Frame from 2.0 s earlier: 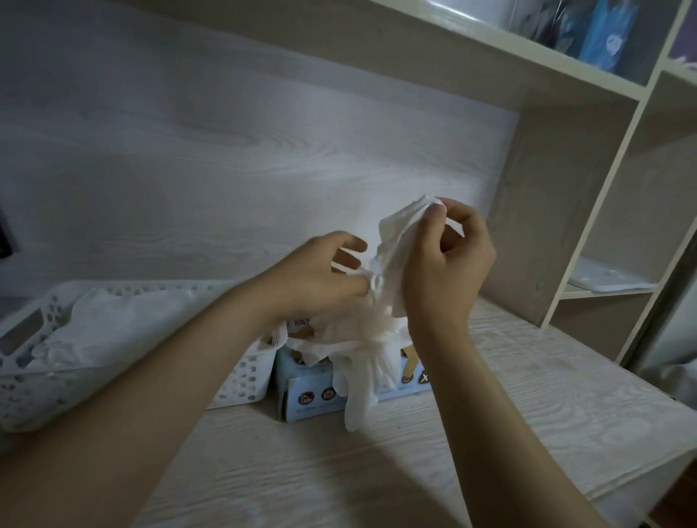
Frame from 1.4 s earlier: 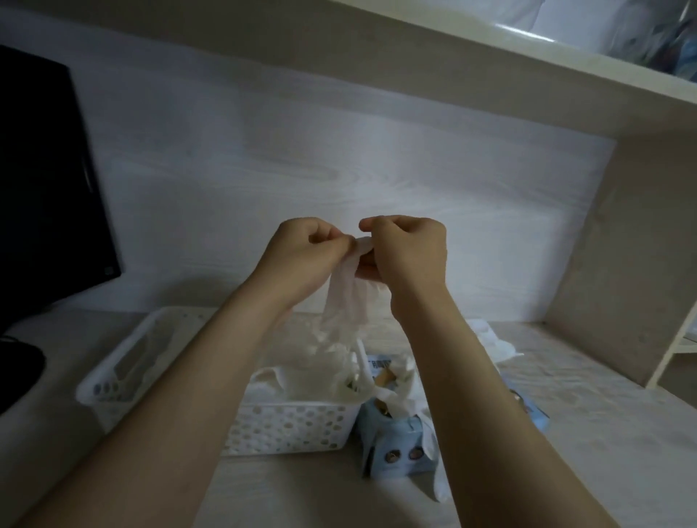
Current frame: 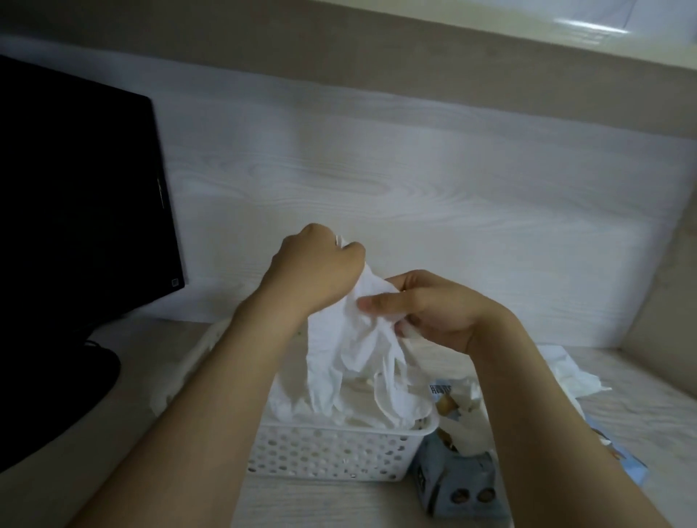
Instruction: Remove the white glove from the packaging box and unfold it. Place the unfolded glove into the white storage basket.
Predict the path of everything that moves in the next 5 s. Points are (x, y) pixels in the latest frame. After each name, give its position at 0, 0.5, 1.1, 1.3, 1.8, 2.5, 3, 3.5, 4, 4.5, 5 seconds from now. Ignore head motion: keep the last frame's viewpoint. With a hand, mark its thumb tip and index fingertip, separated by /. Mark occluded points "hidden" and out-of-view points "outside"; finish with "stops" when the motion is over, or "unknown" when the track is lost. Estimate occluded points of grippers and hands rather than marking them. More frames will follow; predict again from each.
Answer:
white disposable glove: (351, 337) (369, 335) (318, 374) (320, 389) (332, 396) (285, 373) (285, 373) (285, 373) (285, 373) hidden hidden
white disposable glove: hidden hidden hidden hidden hidden hidden (508, 392) (498, 372) (512, 319) (494, 346) (473, 331)
left hand: (346, 248)/(329, 265) (332, 258)/(312, 286) (293, 340)/(252, 320) (311, 364)/(291, 328) (299, 403)/(283, 390) (468, 381)/(472, 370) (497, 438)/(482, 408) (478, 389)/(491, 382) (492, 454)/(475, 426) (478, 315)/(456, 321) (452, 319)/(437, 280)
right hand: (360, 307)/(366, 323) (373, 301)/(373, 317) (337, 342)/(338, 324) (334, 375)/(330, 354) (378, 371)/(363, 368) (487, 312)/(468, 313) (509, 344)/(491, 333) (505, 334)/(492, 339) (553, 293)/(543, 293) (511, 309)/(505, 297) (503, 314)/(505, 300)

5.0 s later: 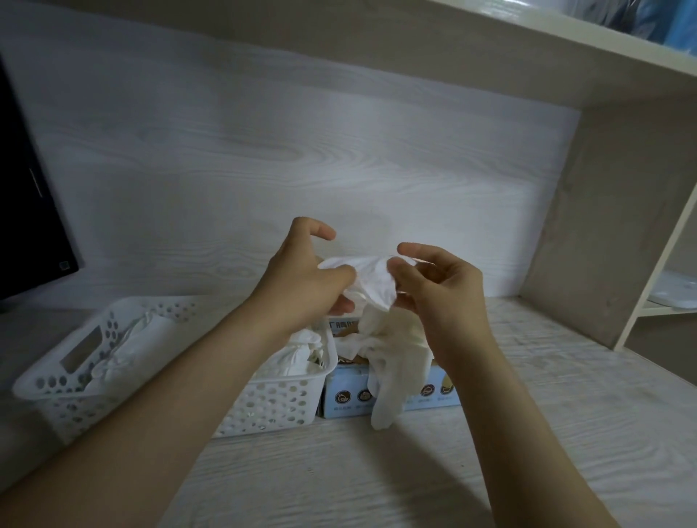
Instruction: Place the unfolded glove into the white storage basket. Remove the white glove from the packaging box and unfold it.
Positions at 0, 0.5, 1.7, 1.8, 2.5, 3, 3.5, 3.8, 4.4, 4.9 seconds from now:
white disposable glove: (370, 281) (363, 264) (363, 320) (364, 334) (232, 339) (172, 345) (180, 355) (184, 362) (176, 368) (176, 368)
left hand: (349, 271)/(335, 236) (326, 268)/(359, 241) (347, 214)/(351, 225) (336, 217)/(338, 225) (212, 262)/(206, 271) (146, 287)/(123, 292) (211, 343)/(185, 342) (192, 309)/(164, 340) (337, 360)/(329, 361) (346, 367)/(351, 367)
right hand: (396, 263)/(399, 250) (386, 254)/(379, 270) (368, 278)/(357, 290) (364, 281)/(359, 303) (308, 277)/(318, 303) (230, 285)/(270, 293) (234, 372)/(238, 326) (234, 372)/(242, 334) (398, 314)/(398, 288) (402, 310)/(393, 311)

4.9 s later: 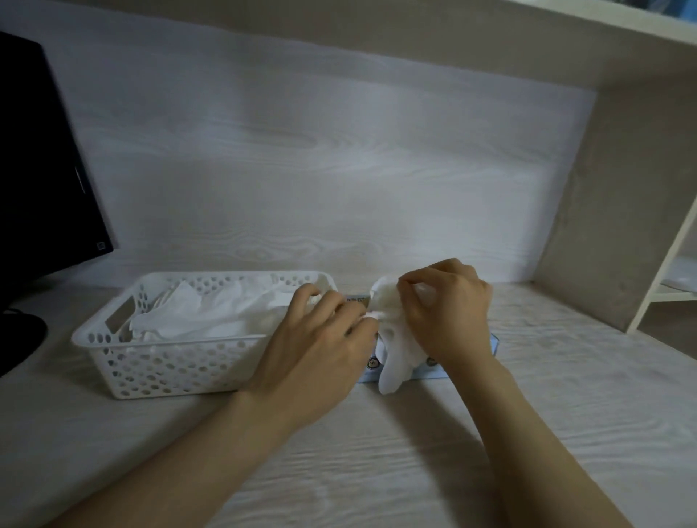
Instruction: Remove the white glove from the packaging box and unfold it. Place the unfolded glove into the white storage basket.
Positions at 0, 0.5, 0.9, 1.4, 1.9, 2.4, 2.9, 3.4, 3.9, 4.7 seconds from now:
white disposable glove: (392, 305) (392, 295) (396, 298) (349, 287) (327, 294) (326, 323) (302, 318) (267, 294) (228, 295) (217, 313)
left hand: (355, 333)/(359, 335) (361, 339)/(363, 337) (374, 351)/(359, 340) (350, 311)/(345, 288) (310, 264)/(318, 265) (287, 253)/(295, 270) (269, 237)/(269, 257) (228, 240)/(214, 231) (171, 278)/(183, 262) (201, 301)/(202, 322)
right hand: (409, 285)/(401, 287) (424, 245)/(418, 246) (450, 236)/(438, 241) (392, 286)/(366, 258) (348, 290)/(349, 305) (353, 286)/(345, 290) (351, 282)/(339, 300) (347, 254)/(342, 261) (280, 257)/(286, 257) (231, 296)/(248, 315)

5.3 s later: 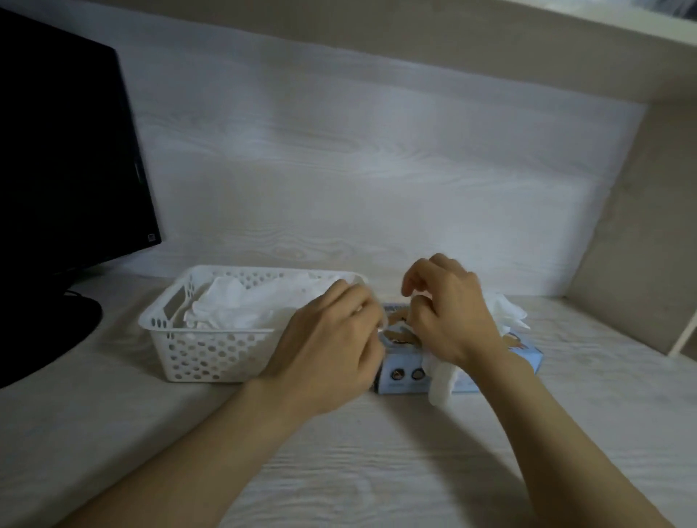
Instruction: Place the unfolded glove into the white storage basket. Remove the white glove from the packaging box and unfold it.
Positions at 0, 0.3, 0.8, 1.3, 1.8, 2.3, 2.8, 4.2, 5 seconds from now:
white disposable glove: hidden hidden (425, 324) (427, 324) (444, 297) (423, 319) (407, 303) (386, 351) (358, 311)
left hand: (371, 330)/(379, 329) (418, 354)/(403, 349) (380, 360)/(396, 352) (397, 359)/(399, 353) (398, 358)/(401, 360) (429, 357)/(397, 336) (371, 299)/(371, 298) (359, 274)/(366, 254) (306, 240)/(307, 243)
right hand: (424, 302)/(407, 294) (451, 321)/(439, 308) (437, 303)/(431, 302) (428, 302)/(423, 302) (492, 257)/(481, 261) (440, 275)/(431, 264) (451, 277)/(415, 263) (425, 315)/(408, 329) (413, 271)/(403, 289)

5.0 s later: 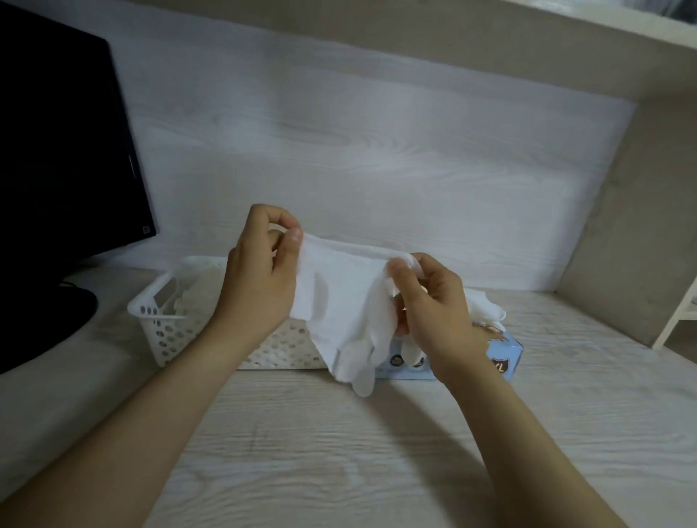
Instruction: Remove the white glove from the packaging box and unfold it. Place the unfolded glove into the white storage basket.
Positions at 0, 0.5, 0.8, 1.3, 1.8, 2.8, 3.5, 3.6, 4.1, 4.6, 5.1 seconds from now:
white disposable glove: (344, 299) (318, 271) (282, 275) (270, 298) (255, 300) (277, 292) stops
white disposable glove: hidden hidden hidden hidden hidden (407, 314) (412, 304) (412, 297) (416, 286) (371, 331) (388, 316)
left hand: (293, 231)/(294, 234) (270, 238)/(280, 216) (217, 260)/(253, 230) (196, 275)/(212, 255) (218, 276)/(214, 281) (384, 320)/(363, 328) (410, 339)/(378, 332) (397, 341)/(375, 337) (416, 326)/(383, 310) (359, 281)/(351, 289) (419, 337)/(387, 293)
right hand: (397, 261)/(388, 278) (370, 235)/(373, 239) (315, 222)/(326, 226) (266, 262)/(271, 237) (276, 315)/(275, 281) (421, 313)/(413, 304) (430, 271)/(423, 271) (440, 262)/(433, 262) (452, 245)/(446, 261) (383, 294)/(387, 255) (410, 283)/(394, 272)

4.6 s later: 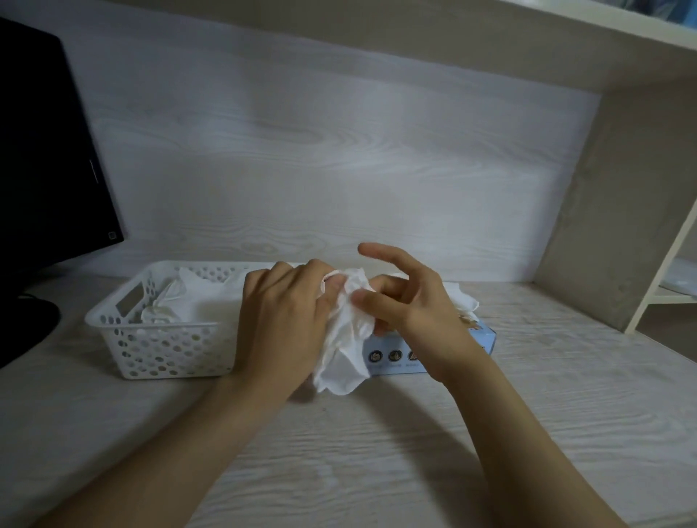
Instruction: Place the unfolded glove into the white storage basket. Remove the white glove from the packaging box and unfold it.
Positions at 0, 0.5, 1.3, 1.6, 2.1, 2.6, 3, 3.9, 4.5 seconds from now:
white disposable glove: (345, 330) (361, 314) (346, 294) (362, 320) (341, 308) (330, 303) (318, 287) (240, 276) (236, 296)
left hand: (331, 279)/(324, 289) (390, 334)/(359, 291) (296, 267)/(315, 263) (284, 279)/(318, 271) (301, 262)/(301, 236) (287, 249)/(273, 260) (275, 232)/(278, 239) (169, 238)/(201, 234) (159, 284)/(175, 263)
right hand: (355, 292)/(359, 253) (384, 279)/(366, 269) (379, 271)/(377, 280) (388, 262)/(383, 278) (375, 267)/(377, 273) (385, 263)/(385, 269) (390, 256)/(385, 265) (287, 235)/(302, 246) (276, 259)/(290, 244)

